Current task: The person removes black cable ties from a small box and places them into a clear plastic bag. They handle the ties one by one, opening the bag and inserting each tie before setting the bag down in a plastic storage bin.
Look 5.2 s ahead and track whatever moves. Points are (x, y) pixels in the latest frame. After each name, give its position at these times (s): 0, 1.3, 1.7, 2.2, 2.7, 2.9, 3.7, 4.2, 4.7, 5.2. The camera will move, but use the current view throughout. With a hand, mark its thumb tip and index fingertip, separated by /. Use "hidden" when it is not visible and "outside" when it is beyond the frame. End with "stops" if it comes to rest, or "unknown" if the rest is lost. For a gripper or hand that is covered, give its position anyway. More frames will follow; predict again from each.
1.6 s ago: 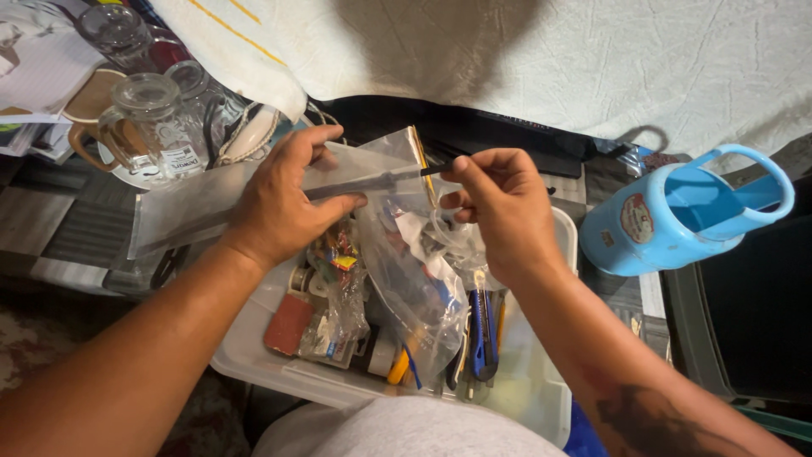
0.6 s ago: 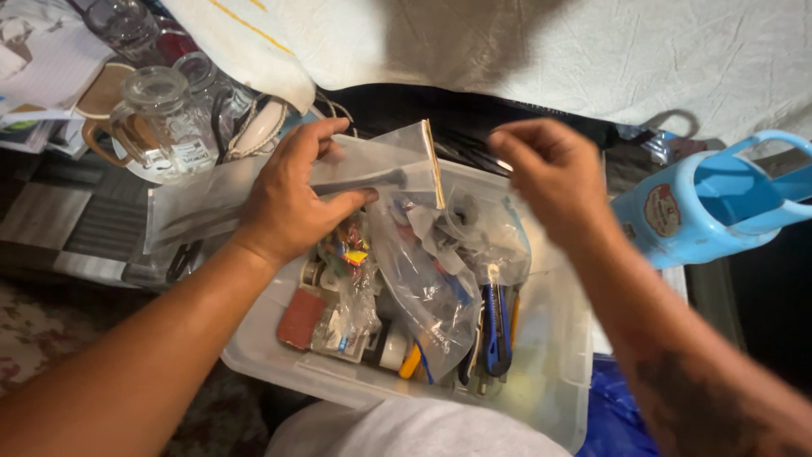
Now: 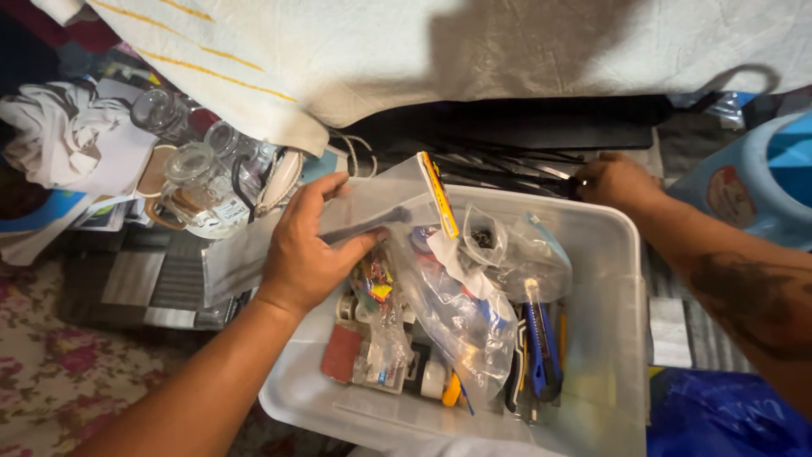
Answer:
long clear plastic bag: (321, 234) (297, 244) (284, 248) (275, 251) stops
black cable tie: (488, 163) (448, 143) (397, 154) (367, 184) (408, 167) (425, 160) (592, 132) (627, 135) (623, 143) (596, 149)
left hand: (378, 235)/(342, 176) (372, 238)/(331, 176) (375, 246)/(315, 158) (364, 238)/(317, 161) (370, 247)/(317, 155) (372, 251)/(324, 159) (356, 234)/(321, 182) stops
right hand: (578, 188)/(576, 174) (578, 128)/(584, 131) (527, 207)/(529, 198) (528, 211)/(527, 203) (511, 171)/(512, 170) (449, 158)/(449, 154) (630, 122)/(612, 131) (673, 123)/(651, 130) (663, 130)/(645, 135) (629, 136)/(614, 141)

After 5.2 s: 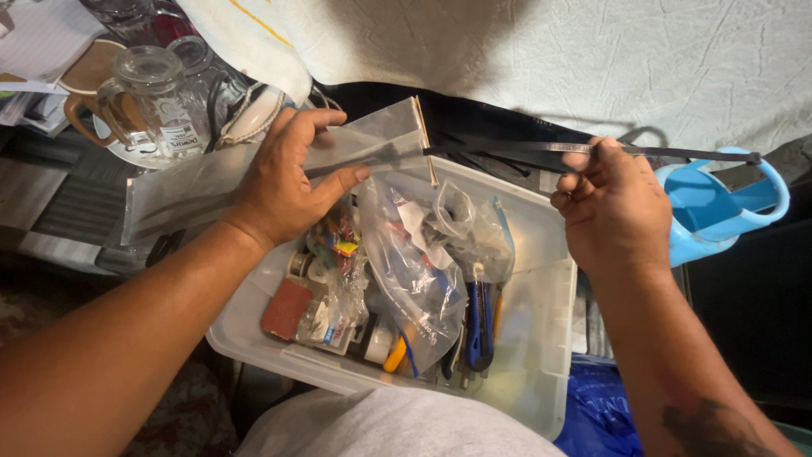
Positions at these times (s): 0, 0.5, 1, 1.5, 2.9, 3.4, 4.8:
black cable tie: (584, 149) (594, 150) (543, 156) (473, 153) (385, 163) (351, 169) (284, 183)
left hand: (365, 174)/(343, 116) (367, 179)/(342, 117) (372, 183)/(342, 116) (372, 181)/(345, 119) (369, 185)/(347, 130) stops
right hand: (611, 143)/(598, 145) (606, 147)/(599, 150) (558, 152)/(553, 163) (468, 151)/(463, 169) (515, 128)/(482, 142) (511, 145)/(503, 146) (420, 175)/(413, 171)

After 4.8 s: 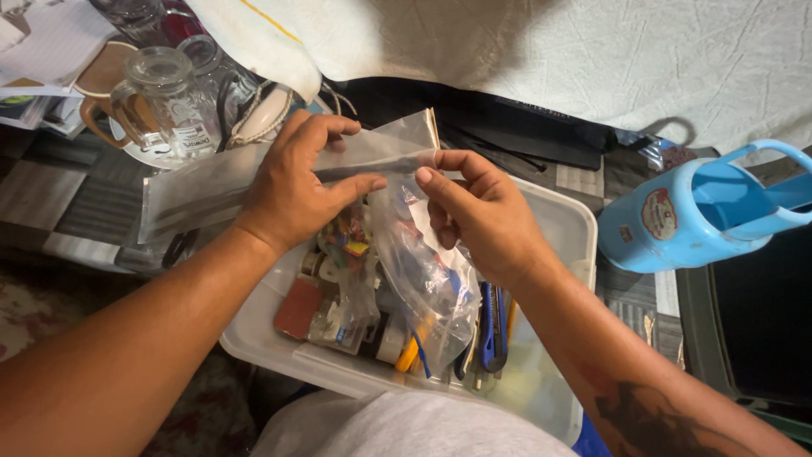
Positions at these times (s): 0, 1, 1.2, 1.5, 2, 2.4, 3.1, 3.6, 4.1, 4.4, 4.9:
long clear plastic bag: (289, 179) (329, 167) (333, 161) (332, 161) (310, 167) (290, 172) (280, 184) (284, 185) (283, 176) stops
black cable tie: hidden hidden (442, 147) (446, 140) (450, 130) (408, 161) (355, 149) (404, 148) (538, 157) (585, 173) (591, 181)
left hand: (382, 187)/(354, 130) (386, 187)/(364, 133) (385, 186)/(365, 131) (384, 185)/(364, 130) (381, 190)/(361, 125) (370, 188)/(333, 70) (367, 185)/(331, 94) (371, 191)/(327, 83) (363, 175)/(320, 85) (361, 174)/(322, 90) (363, 174)/(325, 91)
right hand: (427, 174)/(420, 170) (479, 166)/(481, 158) (477, 174)/(481, 159) (491, 160)/(491, 155) (501, 147)/(501, 132) (422, 182)/(421, 160) (404, 201)/(407, 197) (472, 150)/(471, 162) (608, 169)/(587, 178) (652, 181)/(632, 188) (662, 194)/(642, 199)

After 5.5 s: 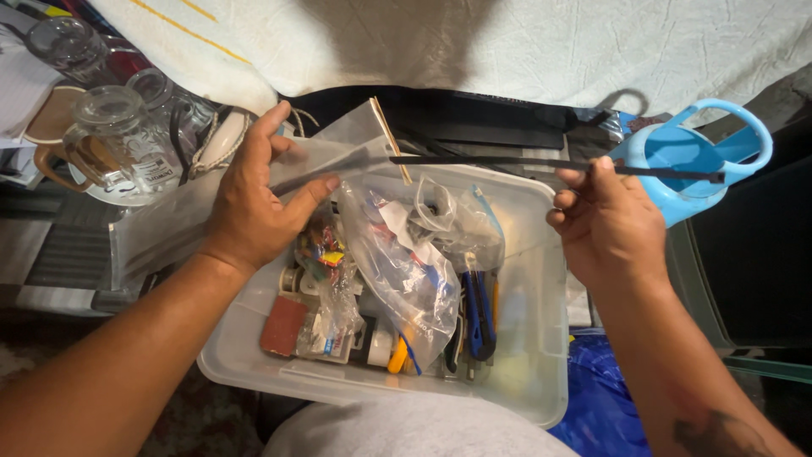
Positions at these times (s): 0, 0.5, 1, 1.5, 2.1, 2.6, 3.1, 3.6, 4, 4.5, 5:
black cable tie: (552, 164) (556, 146) (574, 156) (491, 159) (391, 165) (367, 167) (275, 194) (269, 198) (250, 204) hidden hidden
left hand: (333, 186)/(284, 109) (338, 190)/(281, 108) (340, 195)/(280, 109) (338, 194)/(280, 108) (332, 197)/(294, 124) (330, 197)/(290, 123) (332, 195)/(293, 127) (331, 195)/(291, 123) (334, 195)/(291, 122) (336, 198)/(294, 124) (339, 202)/(295, 128)
right hand: (606, 159)/(595, 170) (606, 139)/(590, 150) (596, 148)/(590, 156) (535, 146)/(535, 164) (407, 163)/(412, 175) (501, 132)/(498, 147) (422, 159)/(422, 169) (431, 159)/(436, 155) (376, 185)/(382, 173) (425, 144)/(425, 145) (461, 168)/(465, 157)

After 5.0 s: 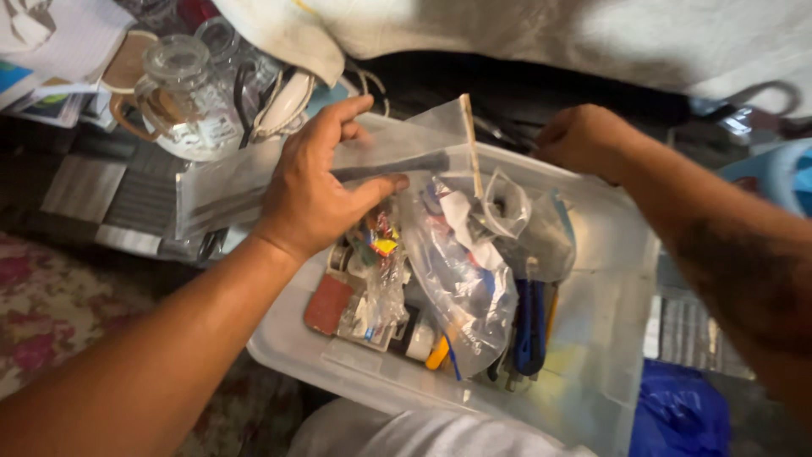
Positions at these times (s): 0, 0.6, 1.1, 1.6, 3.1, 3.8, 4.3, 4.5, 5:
long clear plastic bag: (326, 174) (337, 159) (335, 163) (322, 170) (296, 173) (309, 169) (305, 172) stops
black cable tie: hidden hidden (507, 121) (559, 121) (579, 104) (714, 148) (648, 150) (599, 150) (529, 149)
left hand: (401, 187)/(366, 100) (402, 181)/(373, 90) (405, 182)/(373, 93) (402, 181)/(373, 102) (396, 183)/(344, 59) (394, 174)/(358, 76) stops
right hand: (538, 156)/(544, 143) (529, 171)/(526, 163) (548, 146)/(542, 140) (581, 125)/(599, 119) (606, 97)/(582, 99) (766, 132)/(720, 140) (690, 135)/(654, 146) (650, 136)/(616, 146) (526, 142)/(501, 146)

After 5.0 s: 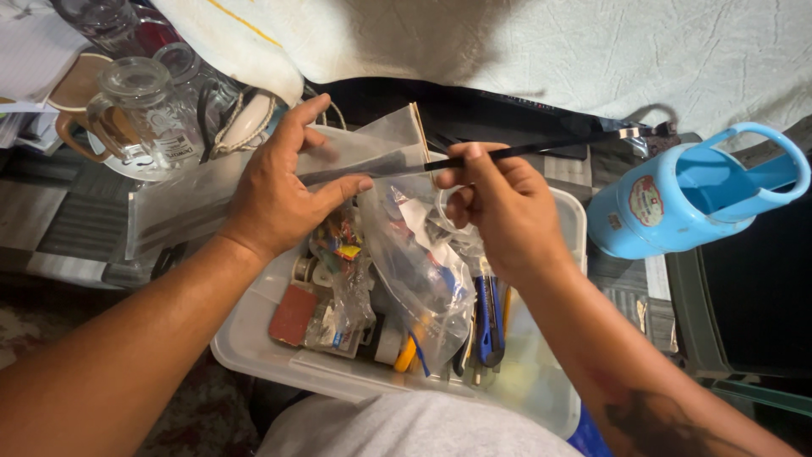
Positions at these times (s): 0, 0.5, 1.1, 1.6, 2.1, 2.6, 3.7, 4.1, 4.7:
long clear plastic bag: (275, 185) (273, 184) (275, 185) (275, 184) (273, 185) (273, 185) (272, 184) (278, 177) (294, 179)
black cable tie: (482, 156) (448, 164) (456, 155) (375, 167) (347, 173) (296, 181) (277, 186) (281, 181) hidden
right hand: (479, 150)/(458, 155) (559, 134)/(535, 145) (549, 124)/(535, 146) (455, 140)/(447, 161) (502, 147)/(500, 160) (437, 153)/(440, 165) (432, 161)/(416, 173) (424, 157)/(400, 173) (470, 137)/(472, 132)

